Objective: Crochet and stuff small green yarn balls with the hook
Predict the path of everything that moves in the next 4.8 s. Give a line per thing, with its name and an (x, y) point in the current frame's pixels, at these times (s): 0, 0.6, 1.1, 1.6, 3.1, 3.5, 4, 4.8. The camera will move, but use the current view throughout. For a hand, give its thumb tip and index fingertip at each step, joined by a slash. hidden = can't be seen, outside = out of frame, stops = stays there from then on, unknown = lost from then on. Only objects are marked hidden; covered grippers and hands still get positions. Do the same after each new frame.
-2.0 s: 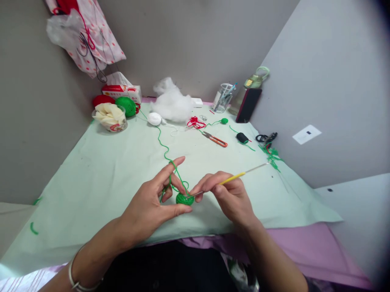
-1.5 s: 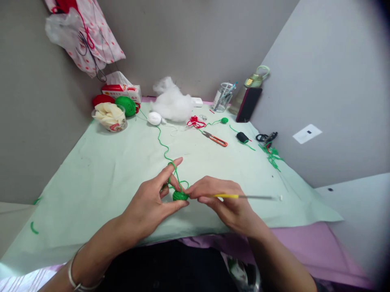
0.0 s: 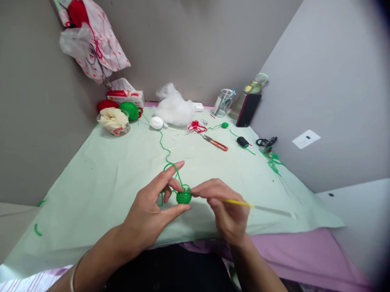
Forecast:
small green crocheted ball in progress: (183, 197) (185, 197) (200, 194) (208, 200) (185, 189) (192, 201) (184, 196) (193, 200)
yellow-handled crochet hook: (236, 203) (231, 222) (228, 176) (227, 172) (225, 233) (238, 229) (249, 206) (238, 189)
left hand: (189, 201)/(182, 162) (189, 201)/(177, 165) (170, 181)/(173, 171) (158, 180)/(167, 183) (192, 193)/(187, 166) (193, 193)/(200, 176) (189, 200)/(190, 170) (193, 193)/(199, 171)
right hand: (209, 197)/(198, 196) (201, 204)/(193, 199) (218, 176)/(210, 181) (220, 177)/(215, 183) (201, 200)/(189, 197) (209, 206)/(201, 200) (219, 200)/(211, 196) (218, 188)/(210, 189)

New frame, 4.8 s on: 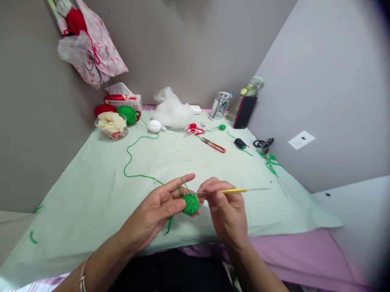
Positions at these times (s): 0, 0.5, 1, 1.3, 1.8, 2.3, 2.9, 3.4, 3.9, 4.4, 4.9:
small green crocheted ball in progress: (190, 204) (186, 205) (186, 202) (185, 204) (182, 203) (187, 205) (180, 211) (180, 210) (189, 207) (186, 207) (184, 206)
yellow-handled crochet hook: (233, 191) (226, 195) (229, 198) (230, 189) (230, 214) (216, 255) (237, 199) (234, 198) (232, 209) (227, 189) (233, 214)
left hand: (189, 197)/(196, 174) (189, 209)/(195, 179) (194, 212)/(191, 175) (194, 213)/(191, 177) (190, 210)/(191, 183) (186, 199)/(193, 182) (186, 216)/(196, 184) (180, 197)/(198, 188) (195, 218)/(196, 183) (193, 217)/(195, 197) (192, 214)/(194, 185)
right hand: (215, 191)/(206, 192) (217, 193)/(207, 196) (208, 196)/(199, 196) (216, 192)/(204, 196) (201, 209)/(191, 210) (192, 217)/(181, 218) (216, 200)/(207, 200) (216, 200)/(208, 200) (205, 204)/(197, 202) (213, 192)/(203, 197) (205, 209)/(193, 209)

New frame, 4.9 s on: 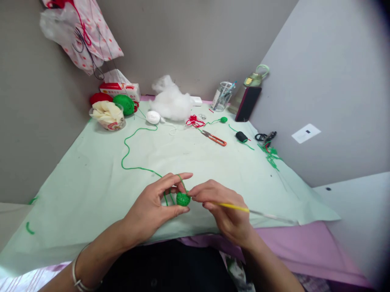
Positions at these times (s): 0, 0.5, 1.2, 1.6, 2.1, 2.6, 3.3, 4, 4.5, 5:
small green crocheted ball in progress: (183, 199) (187, 200) (179, 202) (189, 201) (186, 201) (184, 193) (182, 191) (184, 186) (187, 192) (182, 195)
yellow-handled crochet hook: (234, 208) (217, 243) (231, 185) (233, 185) (223, 183) (227, 200) (228, 178) (219, 235) (239, 215) (241, 194)
left hand: (191, 207)/(194, 177) (189, 200)/(194, 179) (181, 198)/(195, 181) (187, 193)/(202, 179) (185, 200)/(197, 180) (189, 200)/(191, 171) (190, 197)/(189, 163) (188, 185)/(184, 162) (189, 189)/(197, 169) (184, 191)/(193, 172)
right hand: (204, 202)/(192, 202) (198, 213)/(188, 210) (218, 188)/(210, 191) (216, 184)/(207, 187) (214, 184)/(208, 186) (200, 188)/(193, 184) (212, 182)/(200, 184) (196, 197)/(184, 195) (209, 198)/(199, 192) (217, 193)/(209, 190)

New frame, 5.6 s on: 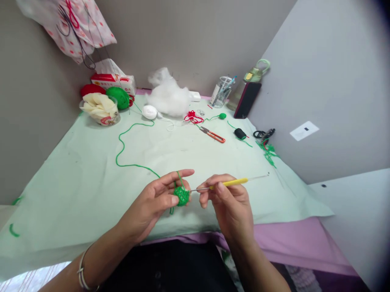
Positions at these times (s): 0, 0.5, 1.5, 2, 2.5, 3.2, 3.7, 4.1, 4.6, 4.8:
small green crocheted ball in progress: (181, 195) (185, 196) (182, 195) (184, 191) (190, 195) (182, 203) (176, 208) (179, 208) (188, 201) (187, 198)
yellow-handled crochet hook: (232, 183) (234, 195) (232, 182) (229, 226) (238, 223) (251, 217) (234, 191) (235, 190) (238, 217) (234, 190)
left hand: (182, 196)/(193, 172) (188, 199)/(196, 174) (191, 200)/(196, 174) (194, 195)/(192, 170) (189, 194)/(188, 168) (189, 211)/(194, 172) (182, 215)/(197, 183) (182, 196)/(203, 186) (197, 211)/(196, 176) (195, 206)/(195, 177)
right hand: (216, 183)/(209, 185) (210, 194)/(200, 190) (212, 188)/(199, 192) (201, 203)/(187, 201) unknown

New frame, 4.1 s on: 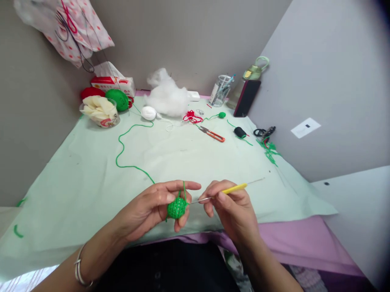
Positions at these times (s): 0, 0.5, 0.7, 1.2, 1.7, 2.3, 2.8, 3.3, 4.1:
small green crocheted ball in progress: (177, 208) (186, 201) (185, 198) (189, 204) (185, 199) (183, 196) (184, 190) (194, 198) (184, 196)
yellow-handled crochet hook: (232, 190) (235, 216) (231, 189) (236, 201) (230, 184) (234, 213) (237, 219) (214, 252) (247, 227)
left hand: (180, 196)/(200, 186) (195, 211)/(194, 176) (192, 206)/(193, 177) (197, 214)/(197, 178) (194, 206)/(195, 176) (190, 199)/(194, 175) (185, 193)/(184, 168) (193, 195)/(193, 174) (192, 198)/(192, 170)
right hand: (217, 194)/(211, 195) (203, 202)/(194, 199) (210, 192)/(202, 194) (204, 198)/(193, 197) (213, 188)/(202, 192) (200, 205)/(187, 206) (203, 201)/(190, 201) (195, 203)/(185, 210) (218, 209)/(203, 207)

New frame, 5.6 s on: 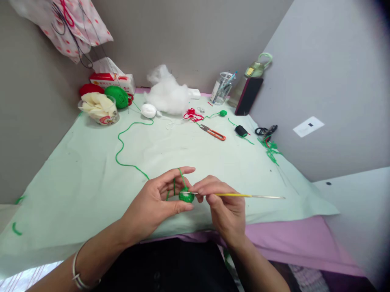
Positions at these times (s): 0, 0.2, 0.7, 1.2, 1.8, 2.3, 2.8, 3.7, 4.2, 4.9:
small green crocheted ball in progress: (186, 195) (180, 174) (174, 150) (174, 152) (178, 158) (177, 150) (172, 151) (169, 154) (169, 151) (169, 150)
yellow-handled crochet hook: (232, 195) (219, 165) (194, 138) (192, 140) (197, 142) (201, 140) (197, 144) (189, 151) (191, 148) (194, 148)
left hand: (198, 205)/(195, 171) (189, 181)/(193, 156) (181, 155)/(182, 133) (180, 153)/(187, 146) (182, 156)/(182, 143) (185, 154)/(187, 143) (181, 156)/(183, 142) (178, 159)/(179, 139) (178, 154)/(176, 139) (178, 150)/(176, 136)
right hand: (208, 194)/(198, 193) (202, 170)/(194, 173) (182, 143)/(176, 141) (177, 144)/(181, 156) (185, 143)/(185, 155) (193, 137)/(186, 144) (183, 145)/(178, 149) (172, 155)/(172, 152) (173, 150)/(173, 147) (175, 151)/(175, 145)

